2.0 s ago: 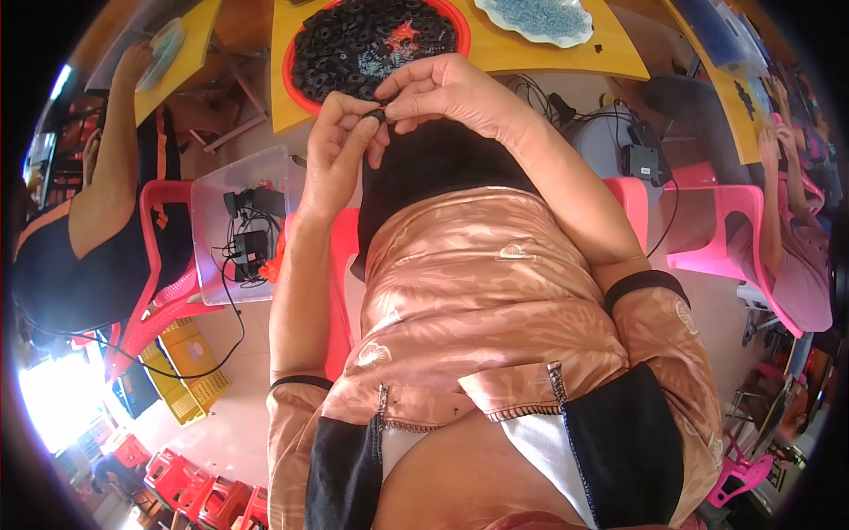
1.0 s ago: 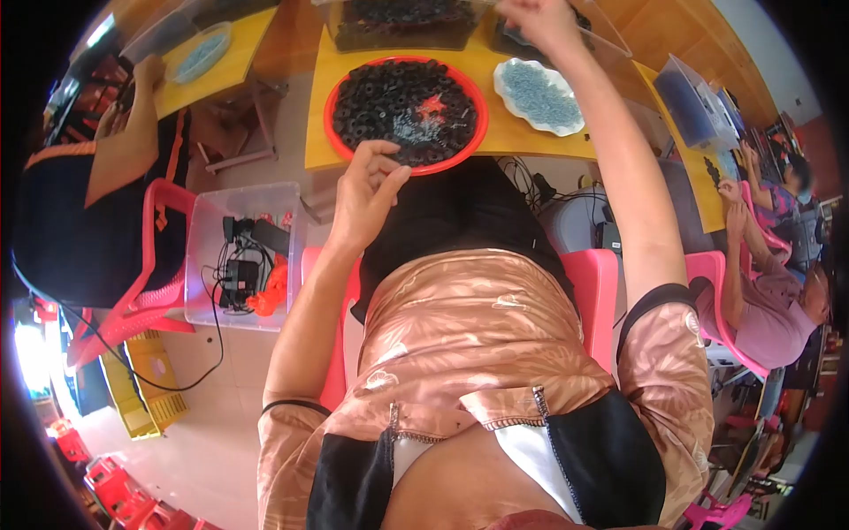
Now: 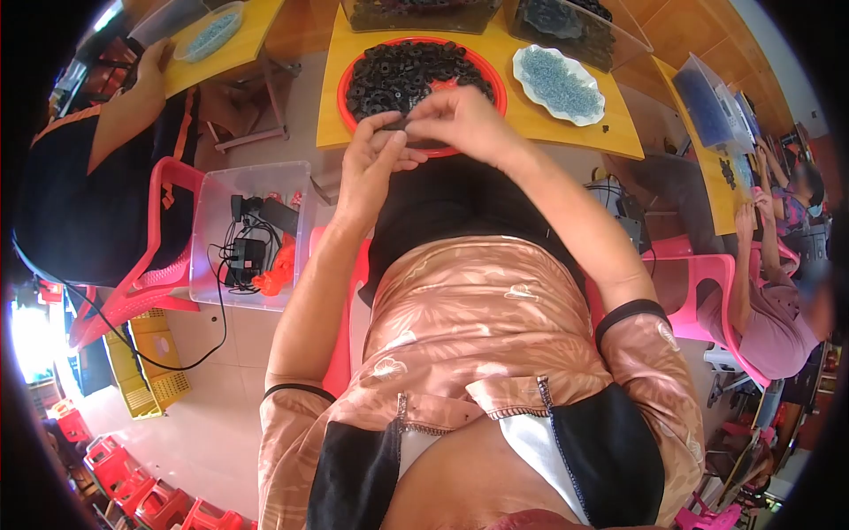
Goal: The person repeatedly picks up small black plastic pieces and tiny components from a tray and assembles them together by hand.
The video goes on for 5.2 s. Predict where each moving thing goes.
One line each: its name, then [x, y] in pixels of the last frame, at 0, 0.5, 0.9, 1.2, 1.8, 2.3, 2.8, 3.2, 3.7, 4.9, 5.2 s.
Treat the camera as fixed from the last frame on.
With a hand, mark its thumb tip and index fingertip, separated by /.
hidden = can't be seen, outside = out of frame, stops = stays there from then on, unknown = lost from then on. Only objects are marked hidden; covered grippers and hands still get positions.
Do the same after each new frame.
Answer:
small black plastic ring: [399, 126] [395, 135] [396, 132] [394, 129] [400, 136] [401, 132] [415, 150] [425, 150] [404, 135] [410, 139] [416, 141]
tiny pale blue pin: hidden hidden hidden hidden [420, 129] [405, 136] [419, 155] [449, 211] [449, 211] [486, 140] [482, 121]
left hand: [401, 132]/[403, 120] [401, 137]/[401, 124] [400, 138]/[402, 119] [393, 134]/[398, 114] [393, 130]/[398, 121] [390, 130]/[391, 122] [403, 146]/[407, 140] [415, 148]/[419, 142] [393, 136]/[401, 130] [400, 142]/[407, 129] [408, 144]/[416, 132]
right hand: [413, 128]/[412, 123] [466, 76]/[464, 69] [460, 80]/[458, 74] [449, 59]/[454, 59] [430, 129]/[421, 117] [420, 136]/[414, 119] [430, 155]/[421, 125] [434, 135]/[433, 112] [481, 200]/[484, 191] [497, 141]/[495, 140] [493, 125]/[485, 120]

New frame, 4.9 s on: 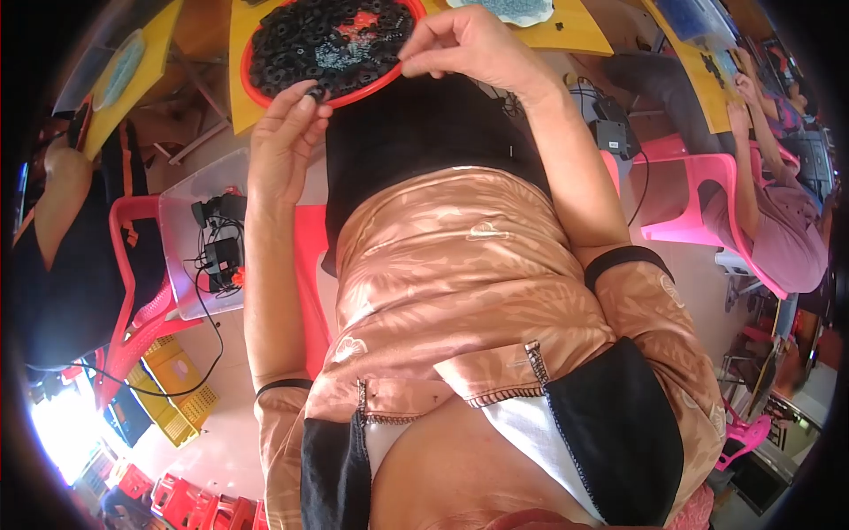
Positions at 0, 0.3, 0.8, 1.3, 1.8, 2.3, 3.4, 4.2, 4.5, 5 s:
tiny pale blue pin: [398, 66] [386, 47] [322, 78] [326, 92] [320, 87] hidden hidden hidden hidden hidden
left hand: [304, 101]/[311, 84] [310, 100]/[319, 84] [304, 98]/[310, 87] [316, 103]/[320, 93] [312, 101]/[317, 90] [305, 98]/[310, 90] [307, 97]/[311, 86] [318, 104]/[322, 91] [323, 104]/[325, 93] [321, 106]/[324, 99]
right hand: [407, 64]/[407, 63] [397, 47]/[390, 45] [326, 76]/[313, 63] [332, 90]/[320, 71] [327, 85]/[319, 71] [326, 76]/[307, 62] [330, 81]/[316, 75] [334, 97]/[332, 83] [339, 92]/[330, 82] [331, 108]/[341, 110]

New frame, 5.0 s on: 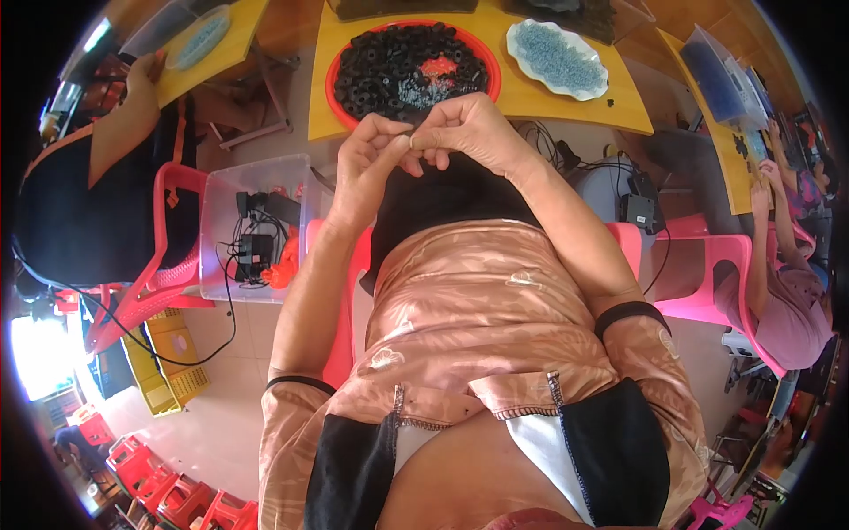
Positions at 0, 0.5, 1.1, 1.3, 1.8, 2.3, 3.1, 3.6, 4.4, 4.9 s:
small black plastic ring: hidden hidden hidden [451, 55] [393, 124] [388, 123] [389, 122] [393, 126] [397, 129] [389, 120]
tiny pale blue pin: hidden hidden hidden hidden hidden hidden [460, 48] [396, 98] [394, 118] hidden
left hand: [405, 138]/[408, 133] [409, 137]/[407, 129] [405, 135]/[406, 132] [404, 135]/[406, 132] [394, 130]/[393, 113] [391, 128]/[394, 114] [392, 127]/[392, 113] [397, 131]/[391, 114] [400, 132]/[394, 122] [390, 126]/[386, 115]
right hand: [415, 143]/[420, 146] outside [456, 59]/[461, 49] [453, 62]/[458, 50] [403, 119]/[397, 114] [482, 77]/[476, 68] [461, 54]/[463, 55] [408, 98]/[398, 86] [406, 120]/[402, 105] [465, 66]/[463, 58]

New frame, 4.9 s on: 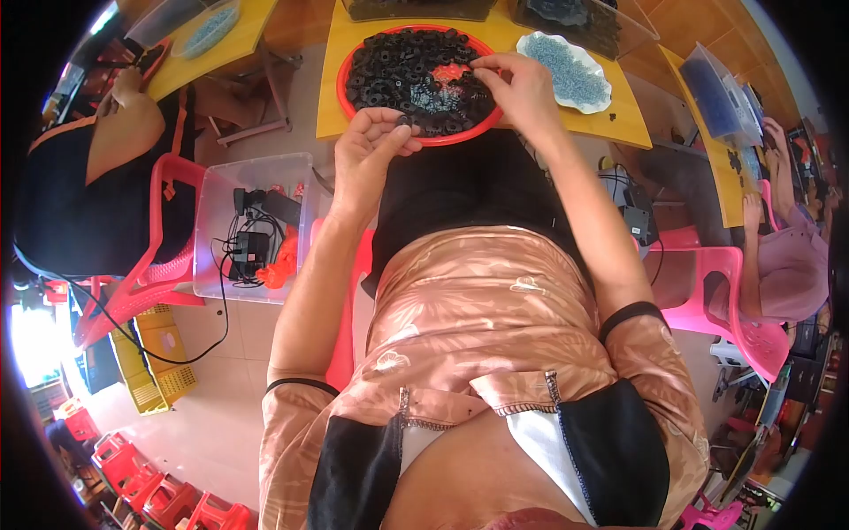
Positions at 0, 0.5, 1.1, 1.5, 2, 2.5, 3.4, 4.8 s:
small black plastic ring: [405, 122] [405, 123] [404, 122] [398, 119] [405, 122] [409, 123] [419, 130] [430, 138]
left hand: [405, 128]/[401, 117] [405, 127]/[402, 115] [406, 127]/[407, 110] [387, 118]/[398, 110] [396, 121]/[406, 120] [403, 121]/[404, 115] [410, 131]/[412, 119] [422, 139]/[424, 132]
right hand: [480, 74]/[478, 66] [463, 81]/[458, 74] [449, 67]/[449, 65] [403, 110]/[398, 109] [413, 112]/[409, 109] [420, 126]/[424, 115] [435, 130]/[433, 126] [444, 131]/[439, 139]

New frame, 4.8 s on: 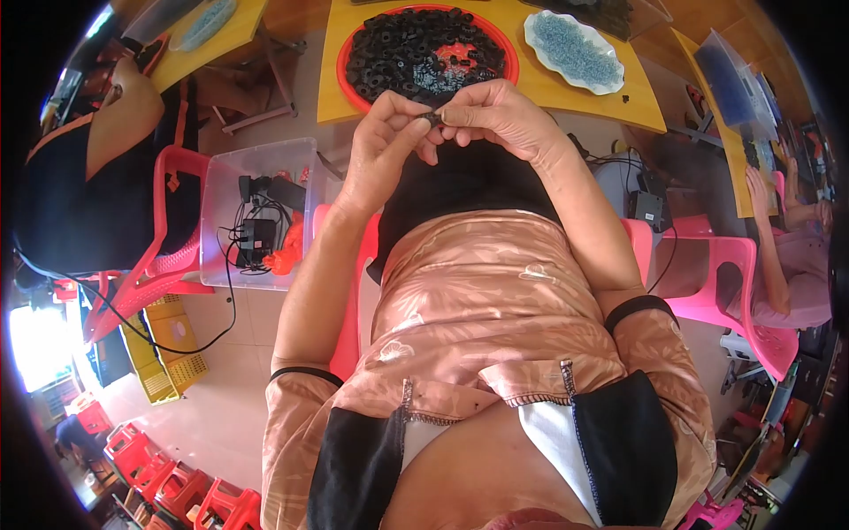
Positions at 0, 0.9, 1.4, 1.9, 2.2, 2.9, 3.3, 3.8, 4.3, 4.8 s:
small black plastic ring: [432, 119] [418, 105] [421, 108] [429, 110] [433, 111] hidden hidden hidden hidden hidden
left hand: [424, 120]/[427, 113] [414, 109]/[412, 98] [415, 112]/[422, 102] [425, 117]/[433, 111] [432, 120]/[429, 93] [386, 97]/[395, 87] stops
right hand: [447, 111]/[443, 120] [452, 79]/[437, 111] [438, 91]/[434, 140] [427, 96]/[397, 116] [442, 99]/[436, 128] [473, 5]/[474, 26] [421, 46]/[439, 46] [402, 45]/[414, 44] [416, 59]/[416, 52] [405, 67]/[402, 58]

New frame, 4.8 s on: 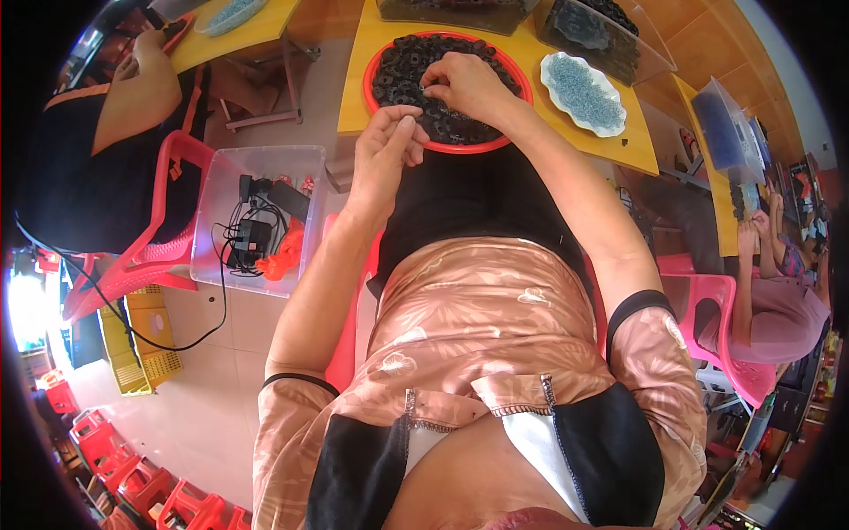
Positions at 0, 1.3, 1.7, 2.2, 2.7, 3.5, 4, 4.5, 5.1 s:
small black plastic ring: hidden [410, 114] [422, 119] [419, 120] [425, 120] [426, 117] [417, 118] [424, 120] [439, 124]
tiny pale blue pin: hidden [426, 91] [430, 107] [445, 105] [447, 106] [429, 110] hidden hidden hidden
left hand: [409, 117]/[419, 113] [410, 117]/[411, 106] [421, 122]/[423, 110] [423, 124]/[425, 110] [421, 122]/[426, 113] [412, 120]/[419, 119] [404, 118]/[411, 116] [412, 120]/[422, 112] [423, 127]/[430, 116]
right hand: [431, 91]/[429, 82] [438, 88]/[427, 90] [442, 101]/[432, 104] [457, 99]/[447, 102] [456, 104]/[449, 103] [438, 120]/[435, 110] [454, 121]/[453, 111] [486, 92]/[489, 86] [464, 124]/[455, 116]

